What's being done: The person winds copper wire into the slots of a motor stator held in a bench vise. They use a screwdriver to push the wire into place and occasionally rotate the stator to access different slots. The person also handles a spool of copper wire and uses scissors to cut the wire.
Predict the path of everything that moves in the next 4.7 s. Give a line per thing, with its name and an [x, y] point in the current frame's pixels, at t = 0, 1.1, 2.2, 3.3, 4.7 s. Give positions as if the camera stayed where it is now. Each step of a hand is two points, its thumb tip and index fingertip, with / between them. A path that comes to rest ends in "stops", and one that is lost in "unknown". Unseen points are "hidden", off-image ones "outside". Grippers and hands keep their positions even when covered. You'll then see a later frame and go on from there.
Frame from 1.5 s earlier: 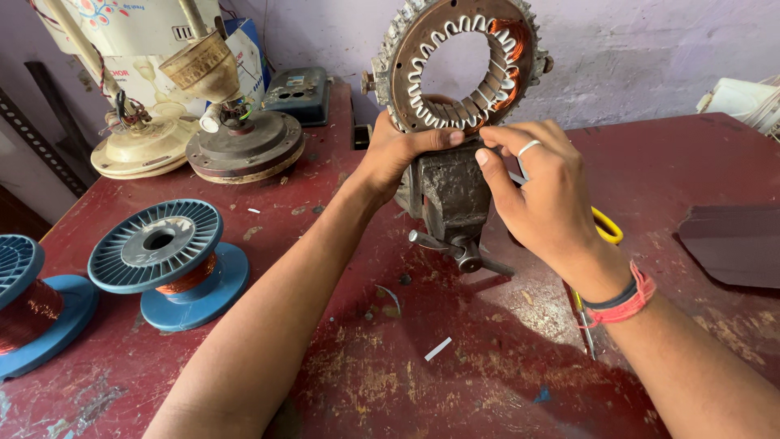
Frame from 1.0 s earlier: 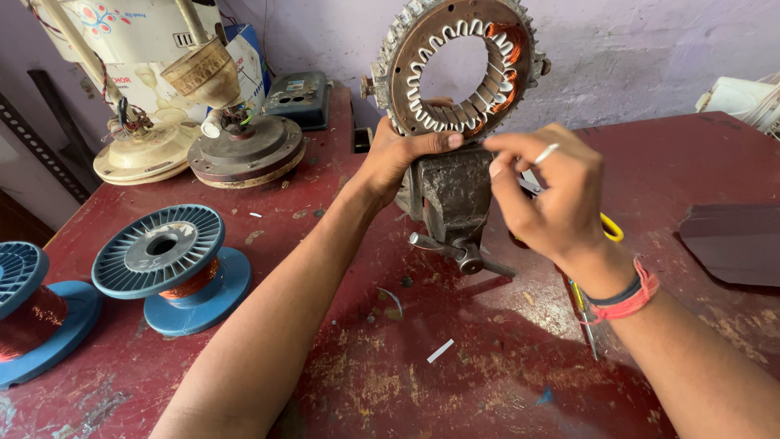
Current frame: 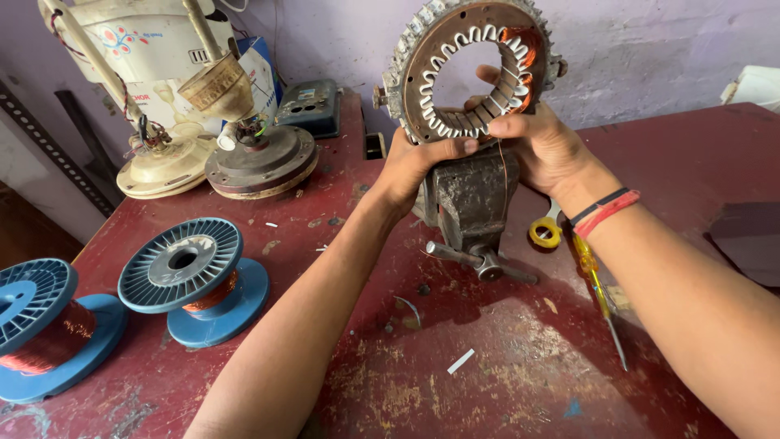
small blue spool of copper wire: [195, 282] [195, 282] [195, 282] [195, 282] [313, 171]
left hand: [471, 147]/[468, 124] [469, 147]/[467, 120] [444, 148]/[442, 92] [261, 211]/[221, 198] outside/[274, 42]
right hand: [495, 127]/[477, 74] [491, 118]/[483, 61] [594, 57]/[514, 55] outside/[597, 14] [402, 244]/[416, 246]

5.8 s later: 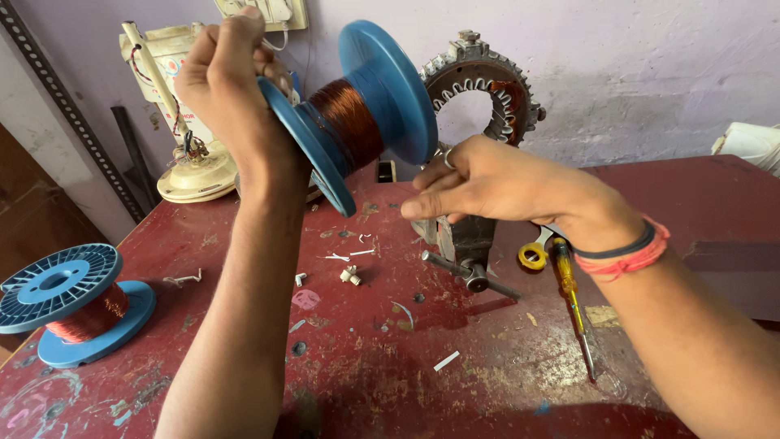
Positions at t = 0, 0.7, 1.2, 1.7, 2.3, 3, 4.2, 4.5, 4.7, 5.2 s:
small blue spool of copper wire: [347, 118] [284, 129] [257, 113] [302, 198] [309, 228] stops
thin copper wire strand: hidden hidden hidden hidden [511, 202] [507, 206] [509, 192] [501, 231] [486, 244] [475, 249]
left hand: [246, 19]/[257, 63] [227, 44]/[237, 57] [212, 72]/[220, 84] [281, 121]/[280, 135] [352, 179]/[343, 175] [473, 178]/[461, 138] [479, 178]/[460, 131] [484, 179]/[475, 147] [483, 176]/[475, 147] [475, 172]/[457, 139]
right hand: [417, 213]/[426, 203] [696, 140]/[680, 208] unknown

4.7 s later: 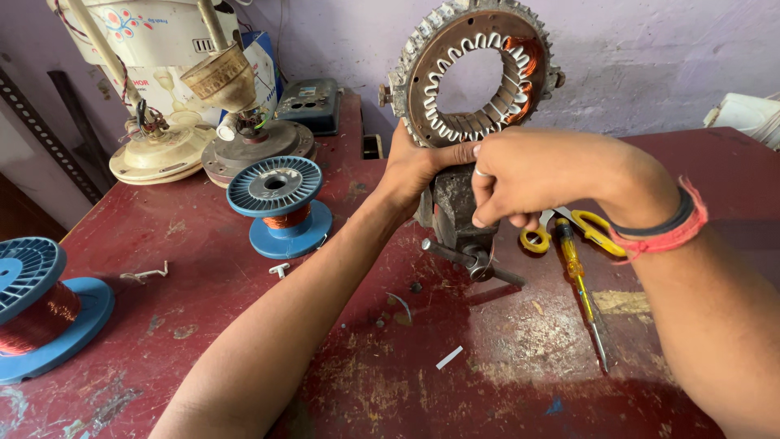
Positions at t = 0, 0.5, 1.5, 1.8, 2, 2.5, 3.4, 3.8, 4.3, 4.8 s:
thin copper wire strand: [480, 227] [468, 234] [490, 137] [487, 138] [492, 134] [485, 150] [480, 136] [457, 225] [470, 212] [497, 125]
left hand: [481, 152]/[470, 118] [470, 148]/[448, 109] [470, 154]/[446, 101] [469, 149]/[450, 102] [468, 145]/[450, 108] [469, 146]/[451, 110] [470, 144]/[459, 112] [469, 146]/[462, 120] [467, 149]/[458, 114] [465, 150]/[462, 124]
right hand: [477, 224]/[504, 221] [465, 231]/[468, 219] [483, 100]/[493, 95] [480, 109]/[485, 101] [506, 124]/[510, 113] [491, 119]/[468, 104] [483, 113]/[465, 105] [475, 110]/[455, 97] [495, 111]/[477, 95] [512, 110]/[511, 99]

